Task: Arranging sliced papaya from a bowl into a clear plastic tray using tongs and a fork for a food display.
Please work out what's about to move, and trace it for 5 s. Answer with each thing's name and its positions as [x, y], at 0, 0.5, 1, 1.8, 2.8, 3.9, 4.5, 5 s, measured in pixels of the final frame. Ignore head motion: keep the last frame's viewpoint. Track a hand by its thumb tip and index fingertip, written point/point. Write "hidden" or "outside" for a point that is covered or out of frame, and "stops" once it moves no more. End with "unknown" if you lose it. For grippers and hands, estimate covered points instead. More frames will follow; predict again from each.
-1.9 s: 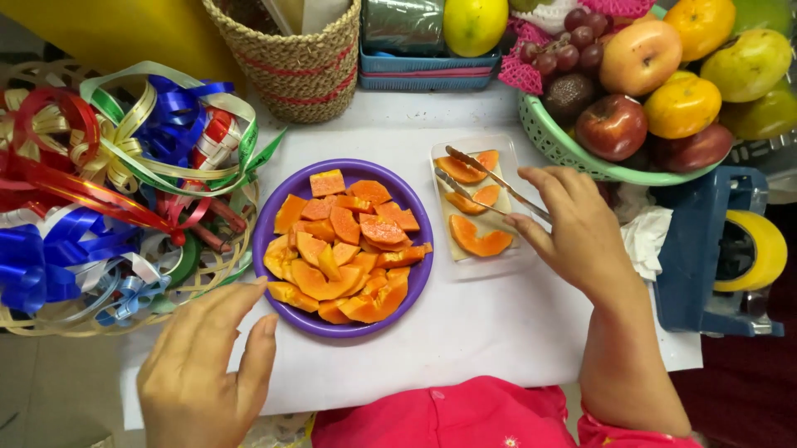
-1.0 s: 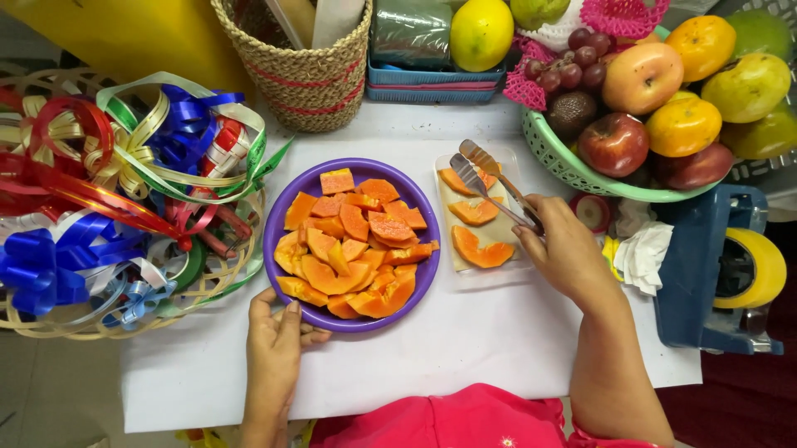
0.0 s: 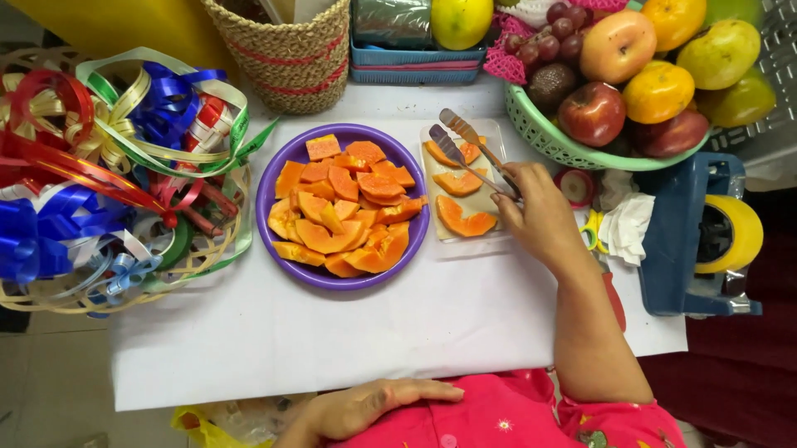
metal tongs: [479, 161] [473, 156] [473, 156] [455, 192] [464, 240] [462, 238] [464, 238] [528, 275]
notched curved papaya slice: [392, 245] [392, 245] [392, 245] [392, 245] [392, 245] [384, 267] [435, 269] [435, 269]
right hand: [497, 197]/[502, 170] [489, 194]/[495, 164] [488, 193]/[496, 164] [477, 221]/[471, 184] [494, 257]/[480, 230] [491, 254]/[473, 234] [491, 256]/[473, 232] [569, 297]/[554, 293]

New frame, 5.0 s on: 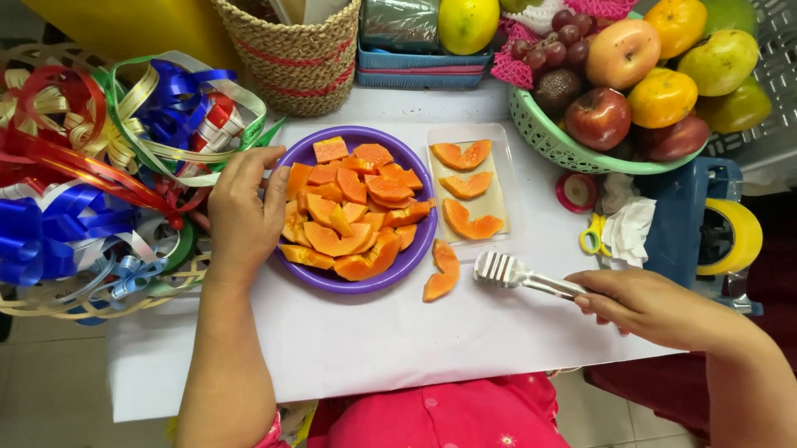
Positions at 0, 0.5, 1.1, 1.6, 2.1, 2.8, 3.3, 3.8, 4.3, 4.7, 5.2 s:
metal tongs: [536, 281] [508, 277] [487, 285] [544, 285] [534, 253] [528, 243] [522, 238] [518, 227] [536, 196] stops
notched curved papaya slice: [445, 271] [445, 271] [431, 278] [479, 244] [474, 195] [475, 188] [475, 188] [475, 188] [471, 188] [468, 195] [472, 204]
left hand: [281, 167]/[283, 149] [299, 172]/[295, 156] [300, 166]/[300, 157] [299, 172]/[297, 159] [301, 171]/[300, 158] [301, 174]/[299, 162] stops
right hand: [578, 304]/[562, 299] [547, 298]/[528, 280] [515, 306]/[499, 288] [561, 309]/[544, 284] [543, 263]/[532, 254] [563, 276]/[553, 237] [550, 271]/[547, 228] [551, 251]/[532, 216] [576, 222]/[559, 182] [564, 214]/[549, 179] [574, 216]/[551, 182]

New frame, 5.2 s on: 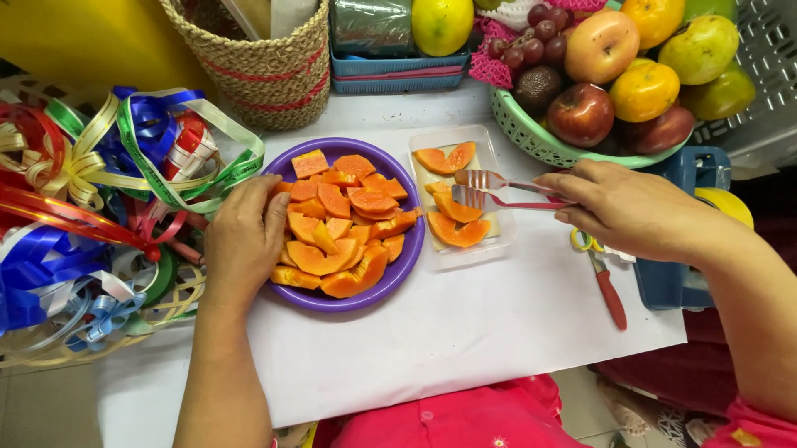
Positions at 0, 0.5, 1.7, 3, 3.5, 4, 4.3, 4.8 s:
metal tongs: [523, 195] [547, 216] [504, 221] [518, 218] [542, 200] [530, 203] [542, 201] [530, 207]
right hand: [563, 216]/[538, 182] [579, 241]/[590, 233] [546, 251]/[537, 217] [572, 238]/[546, 205] [579, 231]/[571, 195] [571, 225]/[561, 191] [577, 222]/[565, 192] [566, 234]/[561, 207]

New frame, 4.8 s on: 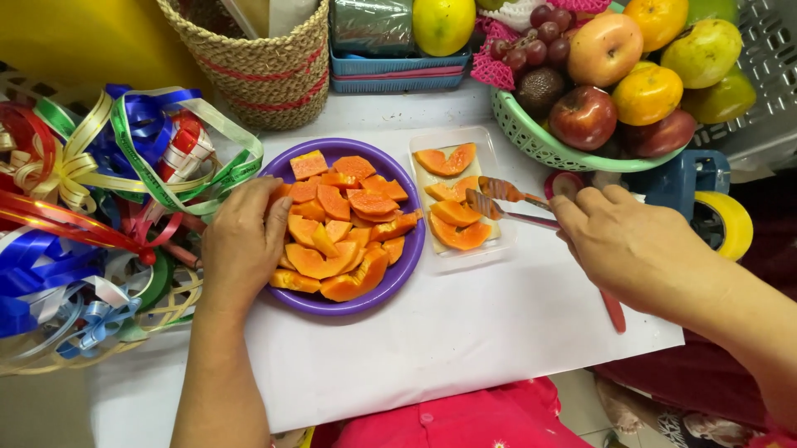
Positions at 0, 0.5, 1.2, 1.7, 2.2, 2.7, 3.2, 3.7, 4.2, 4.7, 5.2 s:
metal tongs: [533, 209] [545, 210] [512, 241] [507, 209] [498, 195] [492, 229] [500, 206] [510, 208] [511, 232] [497, 221] [498, 230]
right hand: [569, 237]/[564, 209] [596, 244]/[579, 202] [565, 254]/[548, 236] [554, 231]/[555, 216] [547, 222]/[542, 223] [549, 256]/[535, 260] [575, 259]/[546, 205] [552, 241]/[560, 236] [548, 252]/[535, 231] [518, 231]/[506, 218] [527, 241]/[517, 237]

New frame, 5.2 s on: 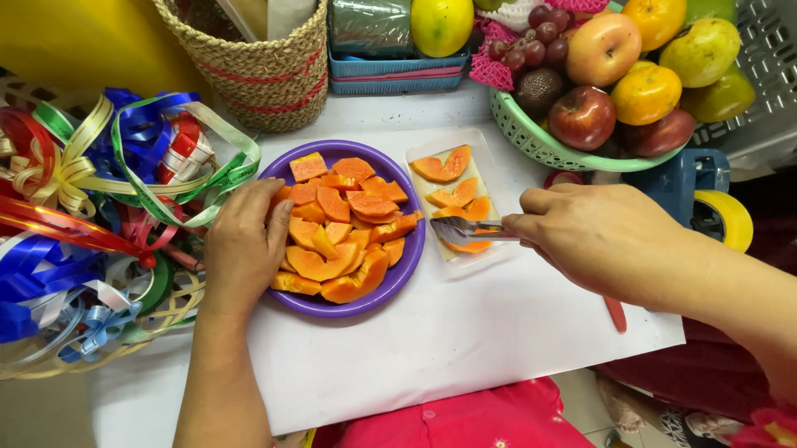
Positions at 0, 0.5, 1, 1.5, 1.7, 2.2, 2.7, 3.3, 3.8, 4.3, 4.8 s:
metal tongs: [498, 230] [504, 244] [519, 243] [527, 235] [500, 227] [506, 231] [518, 208] [537, 199] [503, 205] [476, 209] [494, 222]
left hand: [287, 202]/[281, 184] [450, 298]/[467, 285] [437, 283]/[453, 272] [432, 280]/[448, 271] [430, 279]/[446, 271] [426, 280]/[445, 271] [428, 280]/[444, 272] [425, 280]/[444, 271] [433, 279]/[451, 272] [429, 268]/[431, 245] [372, 232]/[365, 206]
right hand: [527, 241]/[518, 237] [533, 253]/[522, 248] [616, 318]/[544, 247] [612, 258]/[555, 235] [604, 296]/[526, 220] [610, 311]/[527, 224] [584, 230]/[544, 197] [599, 232]/[555, 191] [539, 243]/[533, 203] [503, 255]/[507, 216] [597, 226]/[630, 230]

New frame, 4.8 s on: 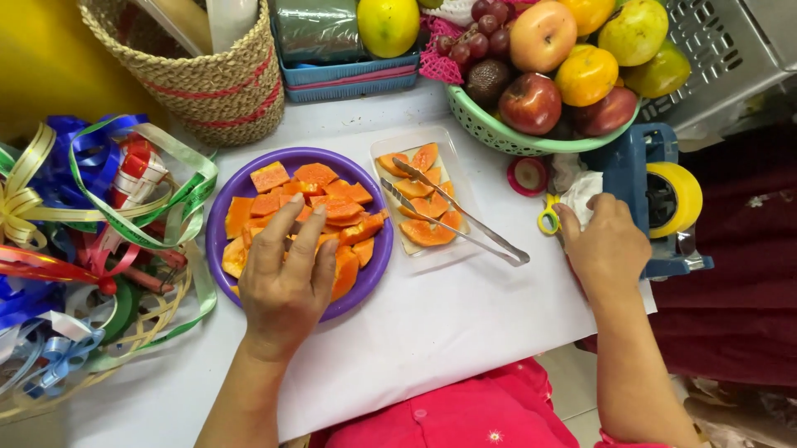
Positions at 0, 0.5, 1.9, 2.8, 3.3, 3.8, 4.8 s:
metal tongs: [457, 213] [457, 213] [457, 213] [457, 213] [457, 213] [451, 208] [354, 263]
crumpled white tissue: [582, 197] [642, 182] [408, 278] [530, 301] [565, 197] [568, 207] [568, 207]
left hand: [332, 236]/[321, 211] [327, 232]/[317, 208] [289, 216]/[275, 187] [231, 208]/[220, 185] [227, 204]/[214, 185] [227, 204]/[215, 189] [220, 202]/[208, 188]
right hand: [561, 208]/[593, 209] [663, 207]/[672, 210] [412, 305]/[402, 288] [560, 311]/[537, 300] [572, 213]/[568, 193] [488, 245]/[486, 210] [411, 281]/[396, 251]

